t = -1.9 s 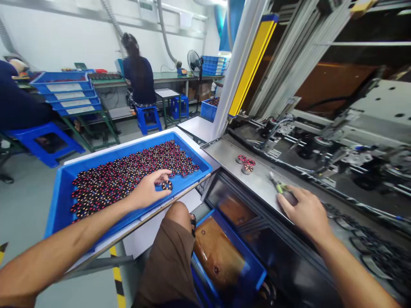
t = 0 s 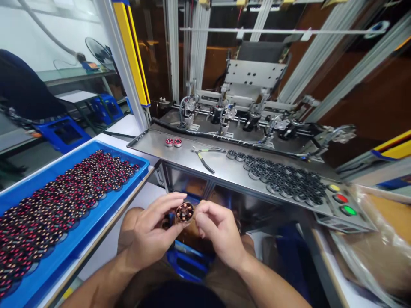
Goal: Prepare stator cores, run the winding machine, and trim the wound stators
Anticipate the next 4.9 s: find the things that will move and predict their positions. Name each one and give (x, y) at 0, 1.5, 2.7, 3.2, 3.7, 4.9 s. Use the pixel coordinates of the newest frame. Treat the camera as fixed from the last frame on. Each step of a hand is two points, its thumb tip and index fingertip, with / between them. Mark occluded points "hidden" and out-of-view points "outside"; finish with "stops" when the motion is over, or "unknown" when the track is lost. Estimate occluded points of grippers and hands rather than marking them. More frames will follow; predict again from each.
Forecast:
copper-wound stator: (184, 212) (199, 243) (199, 247) (201, 254) (197, 247) (200, 252)
left hand: (183, 219)/(183, 202) (200, 263)/(194, 214) (202, 258)/(205, 234) (206, 259)/(210, 238) (202, 261)/(204, 232) (203, 266)/(211, 237)
right hand: (194, 211)/(196, 222) (219, 285)/(220, 273) (215, 247)/(214, 252) (220, 240)/(218, 246) (216, 251)/(216, 261) (220, 270)/(217, 263)

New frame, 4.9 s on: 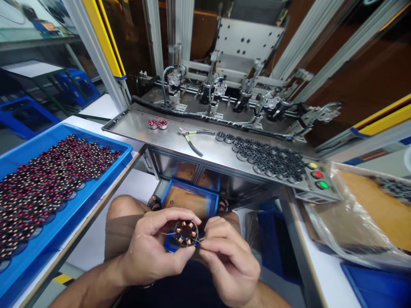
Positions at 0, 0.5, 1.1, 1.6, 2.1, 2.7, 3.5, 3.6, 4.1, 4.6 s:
copper-wound stator: (186, 234) (191, 243) (194, 236) (197, 223) (198, 236) (200, 234) (200, 236) (201, 236) (204, 240) (202, 238)
left hand: (190, 246)/(197, 219) (197, 272)/(206, 238) (205, 259)/(194, 219) (187, 236)/(201, 220) (185, 266)/(184, 222) (200, 258)/(197, 232) (190, 245)/(195, 224) (194, 256)/(192, 222) (203, 246)/(215, 246) (200, 252)/(212, 234)
right hand: (206, 249)/(202, 244) (200, 264)/(197, 260) (214, 237)/(207, 243) (214, 230)/(209, 235) (214, 233)/(210, 240) (213, 226)/(211, 243) (213, 224)/(210, 238) (216, 229)/(212, 238) (220, 254)/(216, 251) (213, 251)/(212, 240)

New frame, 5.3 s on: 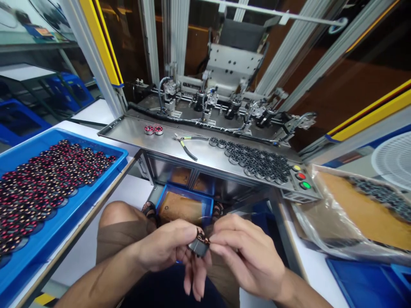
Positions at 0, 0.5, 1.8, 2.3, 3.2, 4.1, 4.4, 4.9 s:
copper-wound stator: (198, 244) (196, 242) (198, 222) (195, 212) (198, 229) (190, 233) (190, 227) (189, 226)
left hand: (196, 223)/(213, 257) (188, 213)/(205, 234) (198, 242)/(199, 211) (193, 230)/(191, 209) (199, 248)/(201, 215) (186, 244)/(196, 223) (185, 238)/(194, 213) (187, 233)/(194, 207)
right hand: (216, 242)/(208, 243) (218, 238)/(212, 245) (216, 221)/(212, 226) (202, 226)/(200, 243) (205, 238)/(207, 219) (213, 223)/(209, 228) (213, 254)/(212, 228) (205, 228)/(203, 232)

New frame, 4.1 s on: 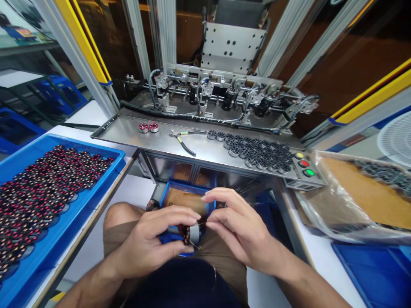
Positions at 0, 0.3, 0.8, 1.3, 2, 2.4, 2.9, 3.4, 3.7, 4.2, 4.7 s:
copper-wound stator: (191, 233) (191, 227) (190, 225) (191, 233) (186, 217) (183, 216) (157, 213) (152, 213) (157, 208) (176, 212) (176, 214)
green-handled cutting pliers: (184, 139) (184, 139) (184, 139) (184, 139) (184, 139) (184, 139) (184, 139) (187, 141) (201, 184) (198, 247) (199, 247)
left hand: (189, 244)/(197, 223) (187, 237)/(193, 213) (188, 232)/(193, 206) (188, 241)/(196, 218) (190, 231)/(188, 208) (186, 227)/(182, 203) (159, 221)/(152, 201) (154, 223)/(147, 199) (158, 218)/(155, 196) (177, 221)/(174, 199) (177, 224)/(175, 203)
right hand: (215, 221)/(210, 226) (216, 255)/(213, 227) (206, 227)/(204, 232) (211, 219)/(208, 224) (205, 269)/(205, 222) (204, 219)/(203, 226) (181, 150)/(185, 131) (191, 148)/(190, 141) (196, 202)/(192, 185) (197, 263)/(188, 223) (200, 258)/(187, 227)

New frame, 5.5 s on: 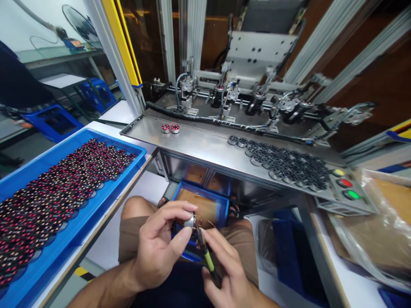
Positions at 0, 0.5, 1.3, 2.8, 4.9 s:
copper-wound stator: (189, 221) (192, 223) (195, 228) (199, 228) (166, 219)
green-handled cutting pliers: (207, 256) (208, 256) (211, 254) (228, 270) (223, 232)
left hand: (186, 227)/(190, 217) (187, 230)/(193, 220) (189, 237)/(194, 228) (187, 233)/(194, 236) (157, 231)/(164, 188)
right hand: (213, 271)/(202, 232) (213, 266)/(202, 232) (215, 264)/(207, 231) outside/(216, 249) (223, 232)/(210, 203)

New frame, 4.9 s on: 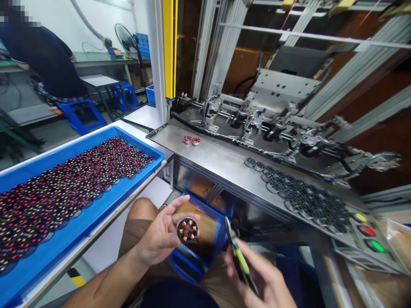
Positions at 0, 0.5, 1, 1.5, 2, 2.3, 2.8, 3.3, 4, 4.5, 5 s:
copper-wound stator: (187, 230) (97, 189) (119, 176) hidden hidden hidden hidden hidden hidden hidden hidden
green-handled cutting pliers: (240, 257) (217, 152) (217, 153) (217, 153) (218, 155) (225, 159) stops
red-wound stator: (187, 139) (187, 139) (187, 139) (187, 139) (182, 133) (193, 176) (225, 253) (224, 243) (221, 254) stops
left hand: (180, 241)/(187, 198) (111, 196)/(107, 179) (125, 184)/(125, 173) (174, 135)/(173, 127) (193, 136)/(185, 119) (193, 183)/(181, 142) (218, 267)/(215, 210) (218, 252)/(221, 211) (224, 275)/(222, 213) (215, 268)/(222, 224) (220, 269)/(229, 237)
right hand: (237, 256)/(228, 223) (216, 156)/(219, 151) (216, 156)/(220, 152) (216, 157)/(220, 153) (217, 156)/(221, 153) (223, 166)/(222, 163) (262, 267)/(260, 282) (217, 285)/(209, 275) (237, 263)/(237, 285) outside/(243, 278) (240, 266)/(242, 279)

